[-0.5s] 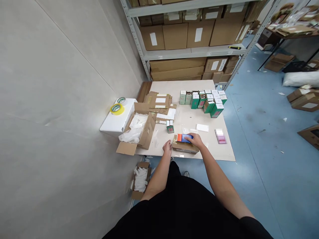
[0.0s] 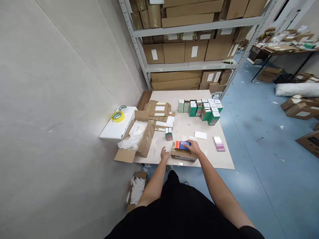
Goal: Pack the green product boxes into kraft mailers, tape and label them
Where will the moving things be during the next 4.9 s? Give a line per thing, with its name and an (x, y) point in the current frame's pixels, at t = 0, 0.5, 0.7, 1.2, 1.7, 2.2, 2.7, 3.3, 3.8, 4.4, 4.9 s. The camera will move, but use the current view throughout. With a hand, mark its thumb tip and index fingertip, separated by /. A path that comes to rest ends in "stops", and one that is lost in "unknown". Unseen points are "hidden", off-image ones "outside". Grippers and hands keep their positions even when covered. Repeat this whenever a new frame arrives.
orange and blue tape dispenser: (181, 145) (182, 146) (183, 146) (190, 147) (215, 152) (211, 154) (206, 153) (213, 155) stops
small kraft mailer box: (184, 152) (185, 152) (185, 152) (187, 152) (187, 151) (187, 151) (183, 149) (183, 149) (183, 148) (186, 143) (186, 148)
right hand: (183, 144)/(184, 143) (182, 144)/(185, 145) (183, 145)/(187, 146) (191, 146)/(195, 147) (216, 151)/(220, 152) (213, 154)/(217, 154) (208, 154)/(209, 155) (203, 148)/(201, 145) (192, 145)/(192, 148) (198, 145)/(198, 144) (196, 148)/(197, 147)

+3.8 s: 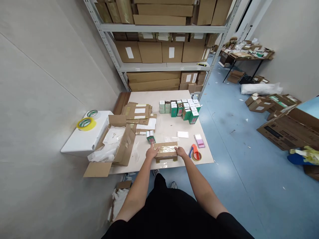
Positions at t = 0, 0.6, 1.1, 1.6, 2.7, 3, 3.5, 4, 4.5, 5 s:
small kraft mailer box: (166, 151) (169, 146) (169, 150) (171, 143) (171, 147) (169, 147) (150, 153) (134, 166) (129, 171) (129, 169)
white packing foam strips: hidden hidden hidden hidden hidden hidden hidden hidden (111, 137) (98, 129)
left hand: (160, 148)/(154, 145) (160, 149)/(157, 146) (161, 154)/(156, 146) (157, 155)/(156, 145) (163, 154)/(164, 154) (162, 156)/(162, 156) (146, 168)/(147, 167) (131, 180)/(132, 180) (128, 182)/(129, 180) (127, 180)/(128, 179)
right hand: (175, 147)/(175, 150) (181, 147)/(181, 146) (179, 149)/(181, 148) (183, 148)/(185, 145) unknown

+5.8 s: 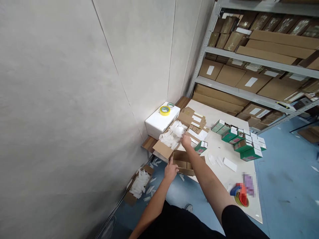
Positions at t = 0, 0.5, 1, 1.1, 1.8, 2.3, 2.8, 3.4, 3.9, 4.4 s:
small kraft mailer box: (186, 163) (201, 164) (230, 171) (233, 172) (226, 168) (220, 167) (220, 167) (220, 167) (220, 167) (223, 166)
bunch of green product boxes: (201, 147) (201, 147) (201, 147) (201, 147) (201, 147) (201, 147) (194, 141) (200, 138) (219, 162) (220, 166)
white packing foam strips: (178, 130) (209, 139) (223, 157) (223, 160) (224, 165) (225, 162) (225, 162) (225, 162) (225, 162) hidden
left hand: (177, 170)/(177, 170) (189, 171)/(189, 170) (209, 173)/(210, 172) (211, 174)/(212, 173) (210, 171)/(211, 170) (205, 155)/(206, 150) (198, 141)/(193, 136) (194, 133)/(192, 129) (210, 153)/(209, 150) (211, 165)/(211, 159)
right hand: (182, 138)/(181, 137) (211, 150)/(209, 146) (223, 173)/(220, 171) (223, 175)/(219, 174) (219, 171)/(218, 169) (214, 150)/(212, 147) (199, 143)/(197, 140) (209, 141)/(208, 140) (232, 167)/(231, 164) (235, 175)/(236, 171)

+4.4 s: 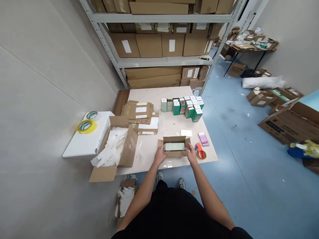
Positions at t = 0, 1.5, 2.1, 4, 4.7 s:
small kraft mailer box: (174, 147) (148, 152) (144, 150) (168, 148) (171, 148)
bunch of green product boxes: (174, 147) (148, 154) (140, 153) (167, 148) (172, 147)
white packing foam piece: hidden hidden (118, 138) (167, 141) (172, 143)
left hand: (167, 152)/(165, 145) (144, 165)/(146, 165) (141, 162)/(141, 162) (157, 155)/(147, 151) (163, 162)/(162, 151)
right hand: (185, 148)/(187, 142) (144, 145)/(139, 140) (123, 143)/(119, 142) (176, 149)/(175, 143) (182, 150)/(182, 144)

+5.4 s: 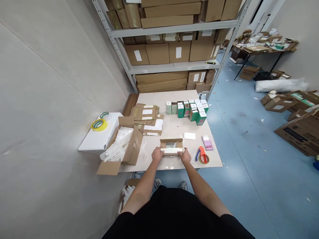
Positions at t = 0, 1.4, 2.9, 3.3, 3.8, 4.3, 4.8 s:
orange and blue tape dispenser: (202, 155) (202, 154) (175, 148) (175, 147) (171, 144) stops
left hand: (163, 151)/(162, 148) (168, 153)/(166, 146) (165, 142)/(168, 141) (170, 141)/(171, 142) (166, 139)/(167, 140) (164, 140)/(166, 141) (156, 143)/(159, 144)
right hand: (179, 151)/(184, 148) (195, 156)/(199, 155) (175, 153)/(173, 151) (175, 151)/(174, 149) (169, 146)/(172, 146) (170, 146)/(174, 146) (169, 148)/(174, 148)

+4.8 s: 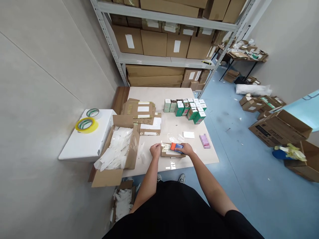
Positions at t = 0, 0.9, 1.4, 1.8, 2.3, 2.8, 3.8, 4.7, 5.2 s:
orange and blue tape dispenser: (176, 147) (172, 147) (172, 147) (171, 147) (172, 147) (172, 147) (187, 148) (192, 150) (169, 145)
small kraft mailer box: (172, 151) (172, 151) (172, 151) (172, 151) (172, 151) (174, 151) (180, 151) (174, 150) (170, 150)
left hand: (160, 144)/(162, 145) (161, 150)/(162, 151) (161, 148)/(159, 146) (162, 146)/(160, 144) (161, 147)/(160, 146) (163, 147)/(161, 147) (170, 147)/(170, 150) (163, 145)/(164, 148) unknown
right hand: (175, 149)/(179, 148) (170, 151)/(177, 148) (169, 150)/(176, 148) (169, 150)/(176, 148) (169, 150)/(177, 148) (169, 150)/(177, 148) (186, 150)/(192, 147) (190, 149)/(196, 151) (167, 145)/(174, 145)

